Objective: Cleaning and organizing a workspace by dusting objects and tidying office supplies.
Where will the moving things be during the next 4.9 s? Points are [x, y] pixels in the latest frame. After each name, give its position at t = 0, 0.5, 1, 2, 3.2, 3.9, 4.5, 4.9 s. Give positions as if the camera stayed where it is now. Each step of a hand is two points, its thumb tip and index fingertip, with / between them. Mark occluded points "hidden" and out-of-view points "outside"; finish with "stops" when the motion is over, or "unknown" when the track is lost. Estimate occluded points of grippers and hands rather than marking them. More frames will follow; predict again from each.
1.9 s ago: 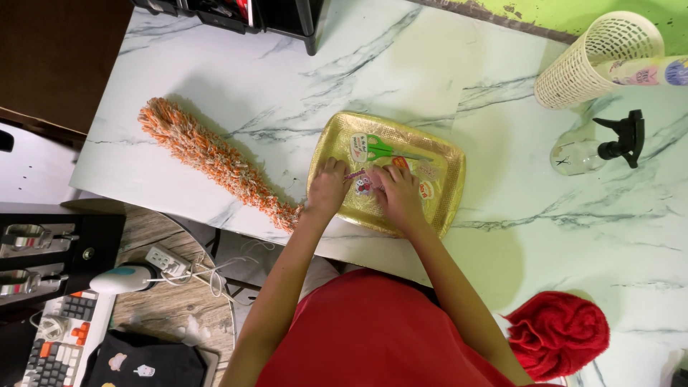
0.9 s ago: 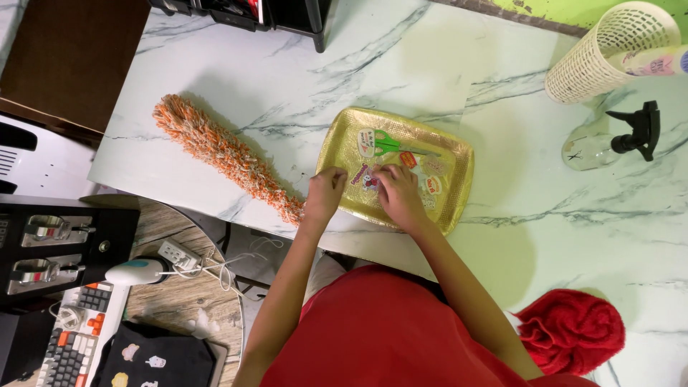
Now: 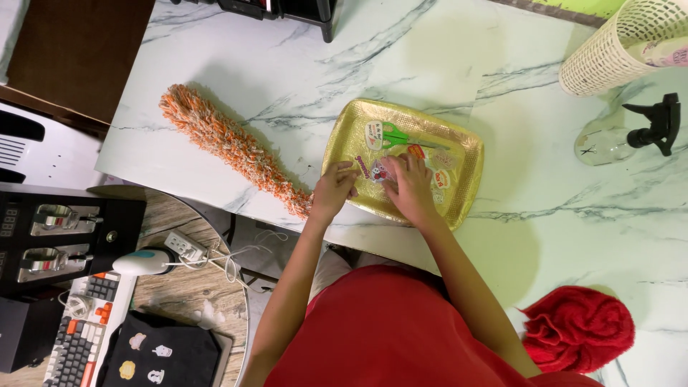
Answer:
peach sticker: hidden hidden hidden [393, 170] [376, 189] [402, 179] [406, 182] [408, 184]
left hand: [354, 175]/[351, 165] [355, 176]/[353, 168] [354, 177]/[356, 169] [353, 184]/[359, 180] [363, 192]/[363, 187] [365, 197]/[364, 194] stops
right hand: [384, 185]/[390, 158] [373, 182]/[383, 152] [365, 186]/[373, 167] [393, 185]/[404, 169] [379, 200]/[384, 182] [409, 180]/[412, 172] [395, 177]/[401, 154] [400, 176]/[404, 161]

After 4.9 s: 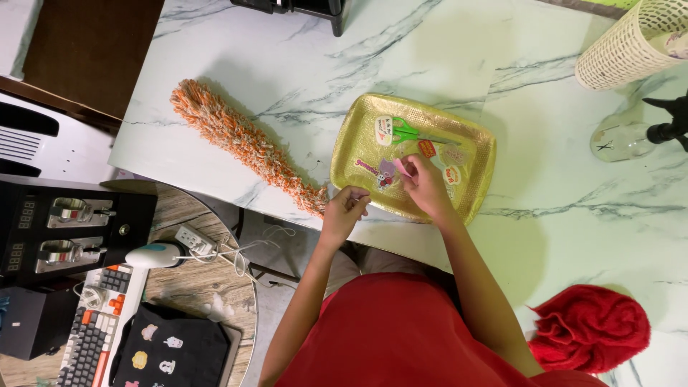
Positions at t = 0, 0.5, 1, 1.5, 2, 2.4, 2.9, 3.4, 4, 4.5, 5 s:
magenta and white cartoon sticker: [384, 181] [384, 181] [384, 181] [371, 184] [367, 181] [367, 181] [367, 181] [367, 181] [367, 181] hidden hidden
peach sticker: [410, 184] [413, 186] [413, 186] [413, 186] [413, 186] [413, 186] [413, 186] [413, 186] [403, 181] [395, 177] hidden
lilac sticker: [387, 168] [387, 168] [384, 171] [380, 180] [393, 185] [386, 192] [381, 193] [381, 199] hidden hidden hidden
left hand: [367, 200]/[367, 195] [367, 199]/[367, 194] [366, 199]/[367, 194] [365, 199]/[366, 195] [369, 200]/[368, 194] [375, 194]/[372, 191] [370, 190]/[370, 187] [377, 193]/[374, 186] [414, 206]/[422, 189] [390, 184]/[389, 175] [399, 193]/[397, 176]
right hand: [401, 176]/[405, 161] [416, 170]/[417, 153] [389, 179]/[383, 169] [391, 188]/[376, 173] [385, 192]/[390, 186] [395, 188]/[389, 192] [394, 194]/[390, 187] [432, 184]/[432, 176] [432, 208]/[437, 185] [430, 201]/[434, 184] [418, 181]/[419, 161]

